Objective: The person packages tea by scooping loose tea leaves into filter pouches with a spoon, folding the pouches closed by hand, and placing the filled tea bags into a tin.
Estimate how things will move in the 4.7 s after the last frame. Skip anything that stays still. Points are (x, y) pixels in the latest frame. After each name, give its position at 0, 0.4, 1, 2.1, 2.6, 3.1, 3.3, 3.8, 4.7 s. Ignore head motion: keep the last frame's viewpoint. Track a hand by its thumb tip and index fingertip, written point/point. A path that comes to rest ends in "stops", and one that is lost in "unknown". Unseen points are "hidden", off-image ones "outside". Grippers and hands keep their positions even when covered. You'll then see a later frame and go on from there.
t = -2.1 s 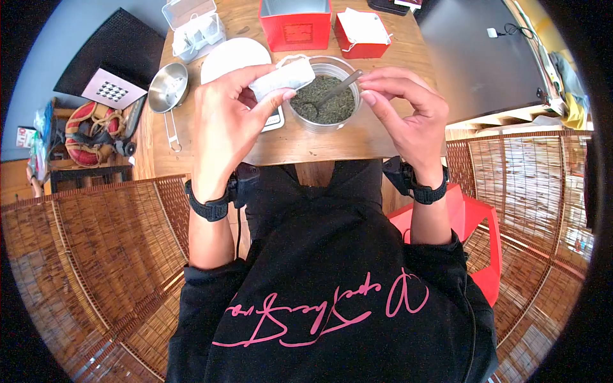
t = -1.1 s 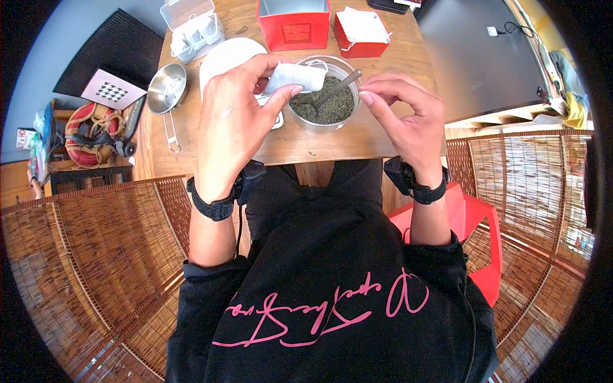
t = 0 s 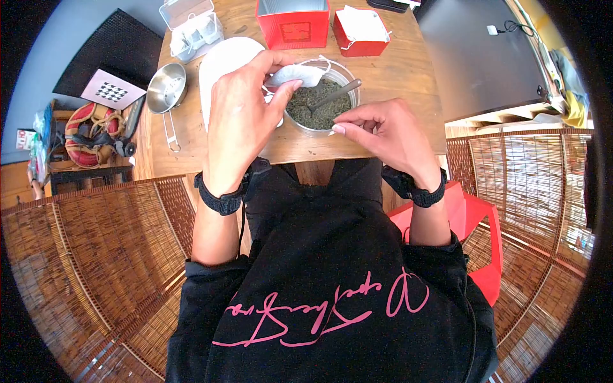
white filter tea pouch: (296, 77) (300, 81) (301, 84) (310, 82) (314, 93) (302, 76) (303, 73) (303, 72) (310, 76)
metal spoon: (332, 97) (332, 97) (334, 97) (351, 97) (361, 100) (345, 97) stops
left hand: (300, 83)/(290, 63) (301, 90)/(289, 69) (293, 86)/(292, 65) (297, 81)/(291, 71) (301, 89)/(294, 79) (286, 80)/(282, 67) (287, 77)/(281, 66) (286, 75)/(279, 66) (293, 79)/(285, 75)
right hand: (340, 127)/(343, 123) (353, 102)/(359, 100) (354, 98)/(354, 82) (375, 93)/(377, 83) (381, 102)/(384, 94) (361, 99)/(358, 89) (365, 99)/(361, 91) (367, 93)/(363, 86) (358, 94)/(362, 74)

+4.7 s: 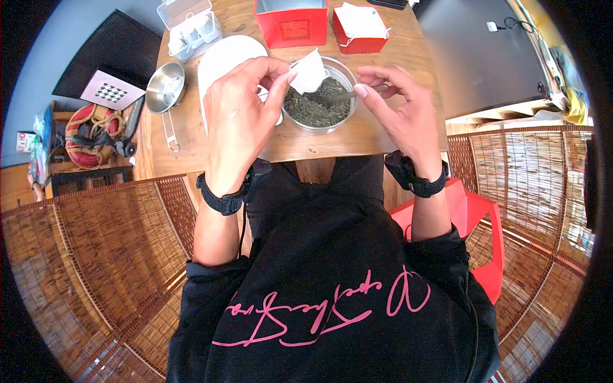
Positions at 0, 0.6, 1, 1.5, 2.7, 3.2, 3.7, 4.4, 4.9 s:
white filter tea pouch: (307, 73) (319, 81) (314, 75) (321, 81) (368, 7) (356, 18) stops
left hand: (291, 77)/(283, 72) (295, 80)/(294, 71) (303, 87)/(300, 70) (307, 88)/(307, 71) (271, 79)/(260, 54) (252, 81)/(242, 59) (208, 44)/(194, 29) (210, 38)/(196, 25) (209, 53)/(201, 22)
right hand: (357, 91)/(360, 71) (342, 93)/(345, 86) (341, 88)/(340, 77) (337, 94)/(335, 83) (382, 13)/(383, 15) (368, 22)/(382, 24) (340, 38)/(349, 30) (340, 39)/(350, 30) (354, 27)/(359, 13)

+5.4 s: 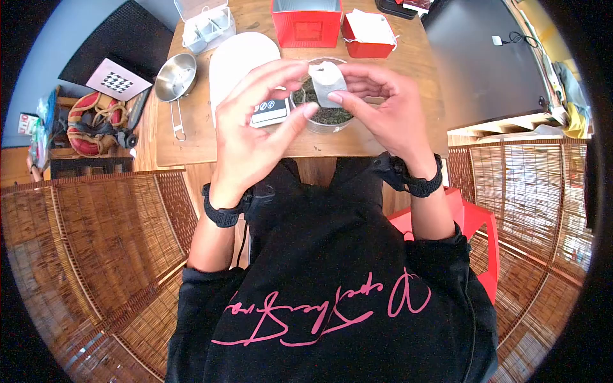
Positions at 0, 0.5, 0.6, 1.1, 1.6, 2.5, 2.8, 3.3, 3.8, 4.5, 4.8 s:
white filter tea pouch: (328, 84) (333, 127) (335, 131) (336, 140) (326, 147) (328, 139) (329, 132) (291, 95) (288, 86) (298, 86) (304, 81)
left hand: (311, 112)/(311, 71) (320, 121)/(322, 108) (323, 125)/(325, 113) (324, 136)/(329, 126) (317, 138)/(322, 131) (317, 148)/(315, 125) (326, 153)/(324, 115) (293, 112)/(287, 95) (290, 98)/(280, 85) (296, 88)/(285, 74) (304, 82)/(295, 65)
right hand: (332, 97)/(331, 68) (346, 129)/(344, 112) (349, 132)/(348, 118) (349, 144)/(345, 129) (346, 150)/(351, 138) (339, 144)/(349, 135) (340, 131)/(349, 123) (357, 109)/(367, 93) (367, 92)/(375, 85) (358, 84)/(371, 69) (369, 84)/(376, 75)

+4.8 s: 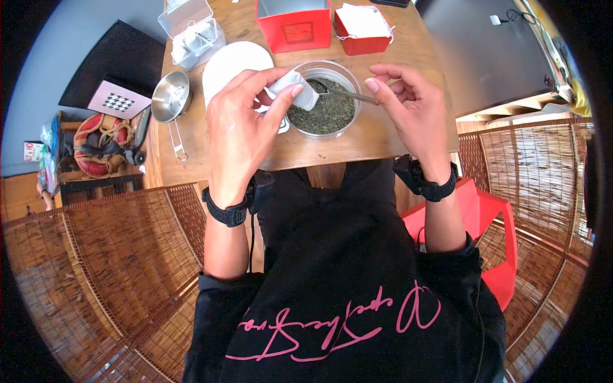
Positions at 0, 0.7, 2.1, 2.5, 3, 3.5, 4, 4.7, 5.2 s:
white filter tea pouch: (296, 90) (308, 89) (308, 94) (313, 91) (293, 80) (297, 73) outside (357, 15) (358, 7)
left hand: (296, 92)/(284, 74) (308, 93)/(306, 72) (292, 90)/(291, 80) (291, 88)/(289, 82) (291, 89)/(287, 97) (300, 95)/(296, 105) (285, 100)/(282, 88) (250, 103)/(247, 90) (306, 137)/(277, 92)
right hand: (366, 86)/(373, 74) (333, 96)/(335, 76) (325, 89)/(323, 78) (329, 86)/(330, 77) (319, 85)/(323, 74) (321, 87)/(327, 84) (374, 15)/(373, 23) (346, 38)/(350, 29) (340, 35)/(347, 22)

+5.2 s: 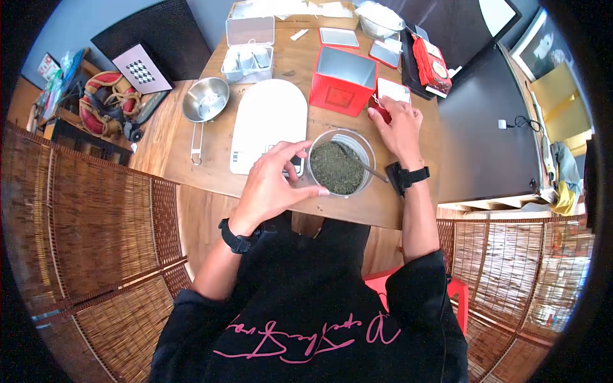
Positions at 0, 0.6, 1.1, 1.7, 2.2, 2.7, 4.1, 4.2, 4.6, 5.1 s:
white filter tea pouch: (394, 91) (387, 79) (384, 84) stops
white filter tea pouch: hidden hidden hidden hidden (290, 51) (344, 104) (347, 114) stops
left hand: (321, 190)/(311, 145) (326, 151)/(318, 118) (342, 99)/(330, 84) (247, 58)/(245, 51) (274, 42)/(270, 44) (337, 93)/(335, 92) (338, 104)/(338, 100) stops
right hand: (372, 112)/(381, 102) (353, 99)/(374, 90) (391, 96)/(398, 84) (404, 93)/(403, 87) (391, 97)/(387, 94) (365, 111)/(360, 101) (355, 114)/(357, 112) (355, 114)/(357, 111) (359, 110)/(361, 101) (357, 111)/(359, 108)

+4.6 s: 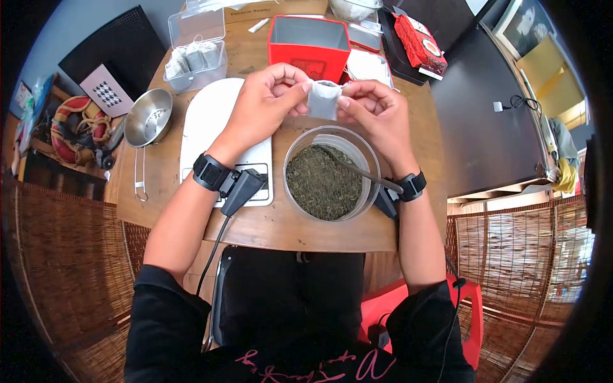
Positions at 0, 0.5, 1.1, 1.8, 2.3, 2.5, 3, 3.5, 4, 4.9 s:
white filter tea pouch: (323, 101) (320, 106) (322, 105) (344, 104) (336, 138) (334, 136) (334, 133) (337, 131) (325, 144) (344, 132)
left hand: (308, 86)/(309, 88) (310, 92)/(311, 92) (311, 88)/(311, 88) (311, 115)/(316, 107) (319, 134)/(320, 127) (323, 125)/(322, 112) (319, 125)/(326, 108) (314, 119)/(322, 107) (318, 127)/(320, 117) (323, 147)/(310, 138)
right hand: (340, 101)/(341, 90) (338, 103)/(340, 98) (339, 103)/(342, 94) (349, 107)/(336, 86) (352, 112)/(343, 94) (350, 118)/(344, 99) (358, 125)/(355, 108) (355, 130)/(357, 117) (349, 136)/(352, 126) (348, 151)/(358, 145)

